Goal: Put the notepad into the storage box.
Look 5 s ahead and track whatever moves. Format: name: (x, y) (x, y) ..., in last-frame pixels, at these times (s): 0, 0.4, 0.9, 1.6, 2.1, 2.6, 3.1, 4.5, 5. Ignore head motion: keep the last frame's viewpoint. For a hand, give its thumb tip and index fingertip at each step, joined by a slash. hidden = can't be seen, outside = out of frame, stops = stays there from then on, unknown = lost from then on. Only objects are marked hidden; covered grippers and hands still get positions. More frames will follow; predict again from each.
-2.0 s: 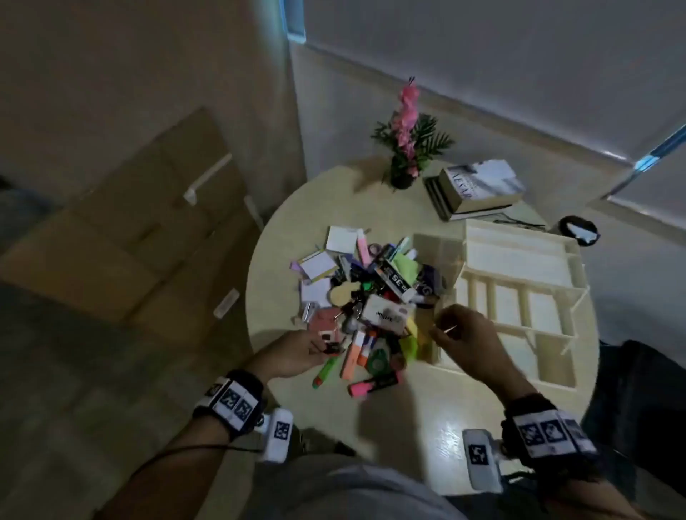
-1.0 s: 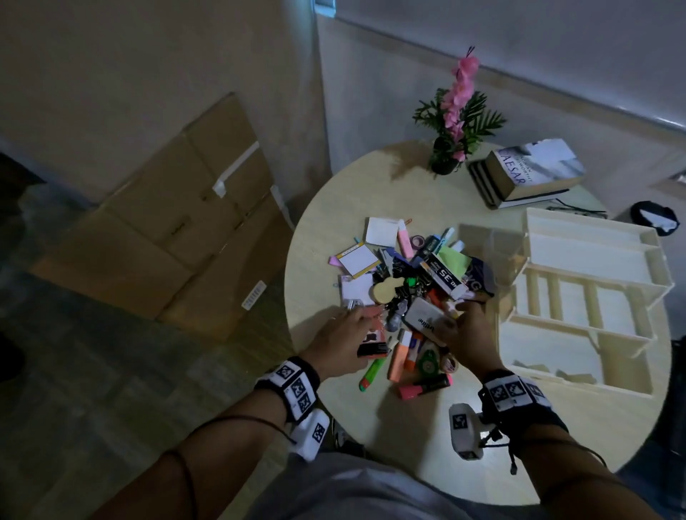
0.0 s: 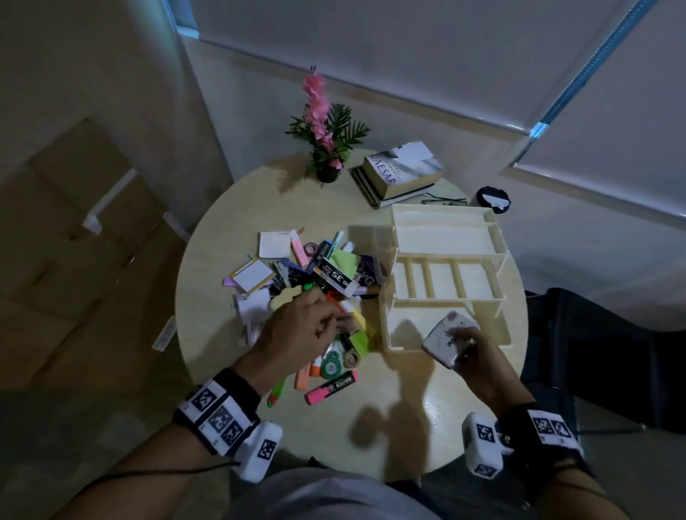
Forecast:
white Artline stamp pad: (449, 338) (455, 323) (446, 320) (435, 320) stops
salmon pink printed notepad: (353, 329) (424, 326) (413, 321) (406, 320) (405, 317) stops
white square notepad: (274, 244) (274, 244) (274, 244) (274, 244) (274, 244) (274, 244) (275, 245) (393, 328) (417, 334)
black and white staple box: (336, 277) (336, 277) (336, 277) (336, 277) (336, 277) (331, 274) (337, 276) (483, 321) (471, 317)
left hand: (332, 321)/(336, 318) (424, 344)/(427, 344) (406, 332)/(405, 332) (438, 339)/(406, 330) (313, 321)/(317, 321) (244, 286)/(247, 277) (266, 266)/(256, 251) (386, 311)/(388, 309) (408, 323)/(414, 318)
right hand: (451, 335)/(449, 332) (463, 324)/(461, 327) (451, 318)/(458, 328) (440, 326)/(452, 328) (368, 317)/(390, 322) (329, 290)/(344, 277) (327, 294)/(347, 281) (493, 335)/(500, 335) (473, 324)/(478, 330)

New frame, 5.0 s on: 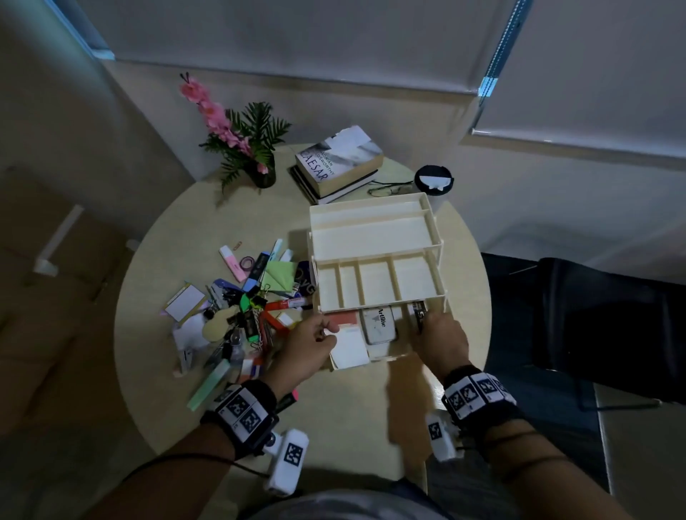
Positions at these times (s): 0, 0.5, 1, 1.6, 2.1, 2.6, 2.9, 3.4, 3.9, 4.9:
white square notepad: (348, 346) (349, 337) (348, 334) (339, 326) stops
yellow-edged wrapped notepad: (184, 302) (184, 302) (184, 302) (184, 302) (184, 302) (185, 301) (182, 299) (177, 313) (181, 315) (198, 340)
left hand: (332, 337)/(337, 332) (330, 328)/(341, 323) (333, 323)/(324, 320) (305, 359)/(307, 345) (202, 347)/(204, 338) (193, 317)/(178, 304) (188, 323)/(175, 306) (170, 320)/(170, 310) (170, 321)/(171, 310) (195, 344)/(187, 324)
right hand: (418, 324)/(425, 330) (406, 341)/(396, 321) (356, 339)/(368, 351) (358, 335)/(364, 342) (341, 341)/(346, 354) (239, 335)/(240, 339) (271, 278)/(282, 276) (272, 271)/(293, 262) (269, 273)/(270, 277) (205, 328)/(202, 333)

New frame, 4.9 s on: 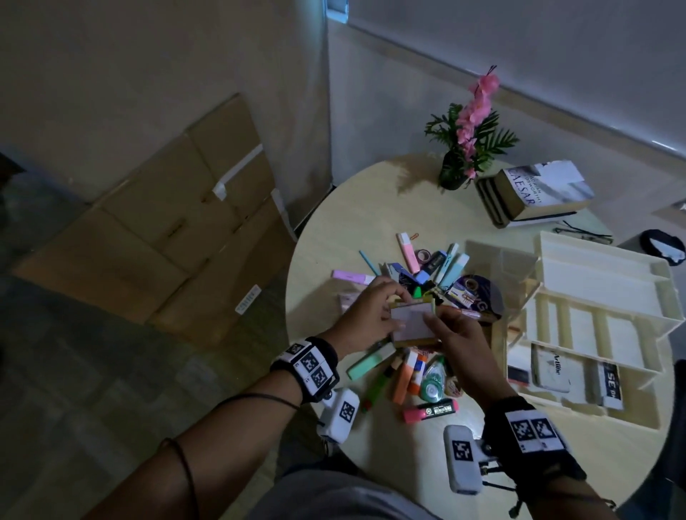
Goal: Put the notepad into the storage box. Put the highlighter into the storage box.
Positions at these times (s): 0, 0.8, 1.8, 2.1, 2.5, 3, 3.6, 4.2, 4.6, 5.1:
yellow-edged wrapped notepad: (413, 322) (449, 343) (543, 397) hidden hidden hidden hidden hidden hidden hidden
green sticky notepad: hidden hidden (534, 403) (522, 384) (508, 368) hidden hidden (518, 369) stops
pale lavender notepad: (348, 301) (361, 307) (549, 378) (538, 364) (515, 354) (518, 354) (524, 355) stops
mint green highlighter: (371, 360) (371, 360) (371, 360) (371, 360) (371, 360) (371, 360) (381, 357) (396, 346) (431, 345) (530, 317)
pink and black highlighter: (431, 411) (431, 411) (431, 411) (431, 411) (431, 411) (431, 411) (431, 411) (415, 420) (452, 403) (634, 349)
left hand: (404, 324)/(407, 303) (356, 312)/(345, 291) (532, 365)/(508, 342) (519, 376)/(509, 367) (516, 373)/(506, 365) (458, 377)/(459, 366) (382, 369)/(374, 355) (389, 349)/(380, 358) (441, 349)/(428, 361) (546, 326)/(548, 313)
right hand: (430, 314)/(418, 317) (465, 339)/(461, 348) (562, 387)/(549, 388) (551, 370)/(543, 373) (523, 350)/(530, 366) (538, 365)/(532, 364) (490, 373)/(496, 368) (420, 420)/(403, 407) (457, 419)/(451, 404) (651, 364)/(639, 348)

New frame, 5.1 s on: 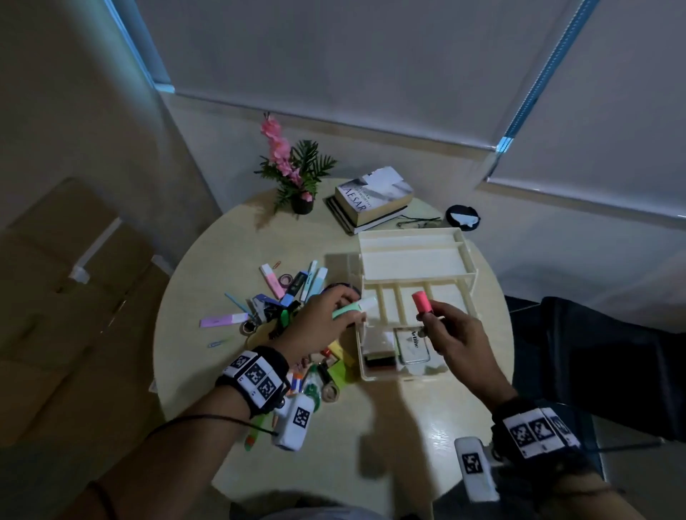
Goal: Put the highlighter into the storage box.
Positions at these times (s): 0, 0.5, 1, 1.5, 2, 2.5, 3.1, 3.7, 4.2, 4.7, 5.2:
mint green highlighter: (352, 309) (385, 280) (393, 259) (392, 257) stops
pink and black highlighter: (426, 309) (449, 300) (457, 288) (447, 301) (450, 299) (440, 296) (436, 290) (439, 300) stops
purple highlighter: (223, 319) (223, 319) (223, 319) (223, 319) (223, 319) (223, 319) (223, 319) (232, 319) (233, 325) (222, 326) (251, 300)
left hand: (357, 312)/(359, 301) (387, 282)/(390, 275) (393, 261)/(393, 255) (381, 261)/(388, 257) (382, 262)/(388, 258) (373, 278)/(376, 277) (282, 325)/(287, 313) (207, 339)/(220, 323) (213, 340)/(223, 329) (213, 343)/(209, 331) (244, 313)/(241, 306)
right hand: (427, 317)/(420, 308) (453, 310)/(460, 290) (468, 294)/(464, 280) (453, 308)/(459, 306) (457, 307)/(464, 304) (444, 294)/(448, 302) (435, 311)/(429, 302) (309, 330)/(311, 321) (307, 280)/(322, 276) (306, 288)/(320, 290) (303, 283)/(311, 285)

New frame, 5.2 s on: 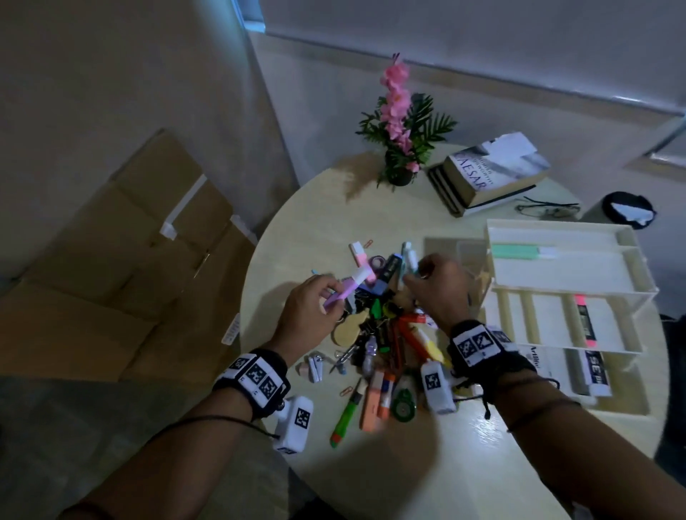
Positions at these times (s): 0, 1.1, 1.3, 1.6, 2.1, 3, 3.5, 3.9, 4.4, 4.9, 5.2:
purple highlighter: (347, 287) (524, 266) stops
light blue highlighter: (413, 263) (581, 257) (581, 256) (577, 254) (595, 255) stops
green correction tape: (404, 402) (404, 402) (404, 402) (404, 402) (404, 402) (401, 397) (436, 406) (495, 400) (563, 375) (575, 374) (572, 364)
beige correction tape: (349, 329) (349, 329) (349, 329) (349, 329) (349, 329) hidden hidden (360, 320) (470, 382) (535, 381) (527, 367)
left hand: (341, 304)/(340, 296) (512, 268)/(520, 266) (517, 267)/(521, 264) (513, 274)/(516, 268) (376, 367)/(381, 359) (342, 361)/(340, 352) (359, 339)/(345, 324) (365, 337)/(352, 330) (466, 372)/(466, 372) (525, 379)/(539, 381) (540, 381)/(533, 369)
right hand: (408, 276)/(418, 278) (596, 267)/(597, 261) (596, 262)/(594, 260) (598, 261)/(592, 257) (482, 370)/(476, 368) (383, 409)/(408, 383) (420, 430)/(442, 396) (486, 425)/(503, 405) (564, 401)/(579, 392) (586, 387)/(585, 378) (579, 377)/(575, 369)

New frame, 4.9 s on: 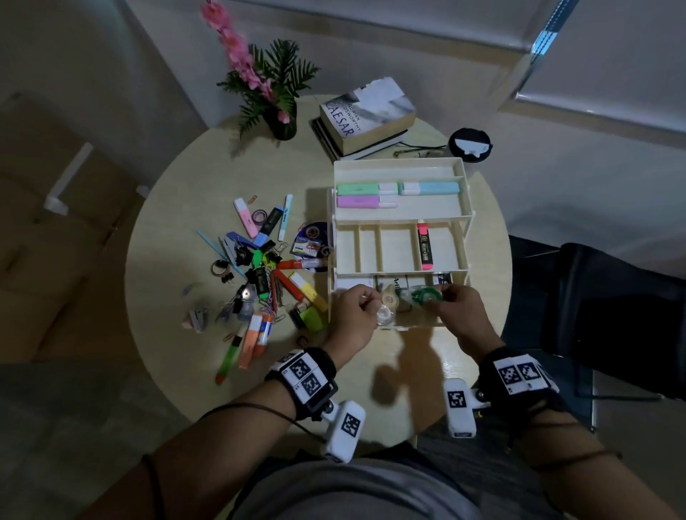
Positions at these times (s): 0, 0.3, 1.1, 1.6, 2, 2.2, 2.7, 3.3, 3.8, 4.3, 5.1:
green correction tape: (422, 296) (423, 289) (410, 285) (403, 282) stops
orange and white glue stick: (300, 264) (300, 264) (300, 264) (300, 264) (300, 264) (300, 264) (300, 264) (297, 276) (280, 259) (257, 281) (409, 169)
thin blue pencil: (213, 249) (213, 249) (213, 249) (213, 249) (213, 249) (213, 249) (213, 249) (213, 249) (224, 254) (216, 264) (323, 167)
left hand: (374, 304)/(380, 303) (386, 305)/(383, 295) (386, 308)/(384, 293) (388, 306)/(385, 292) (386, 305)/(383, 296) (372, 315)/(372, 306) (238, 324)/(247, 318) (186, 324)/(192, 320) (183, 249)/(207, 236) (168, 253)/(188, 247) (274, 171)/(279, 170)
right hand: (426, 305)/(427, 298) (425, 298)/(423, 292) (406, 298)/(414, 300) (408, 291)/(416, 302) (408, 295)/(416, 307) (410, 303)/(420, 307) (285, 284)/(279, 276) (302, 277)/(303, 263) (278, 273)/(281, 264) (261, 290)/(266, 279) (427, 174)/(422, 168)

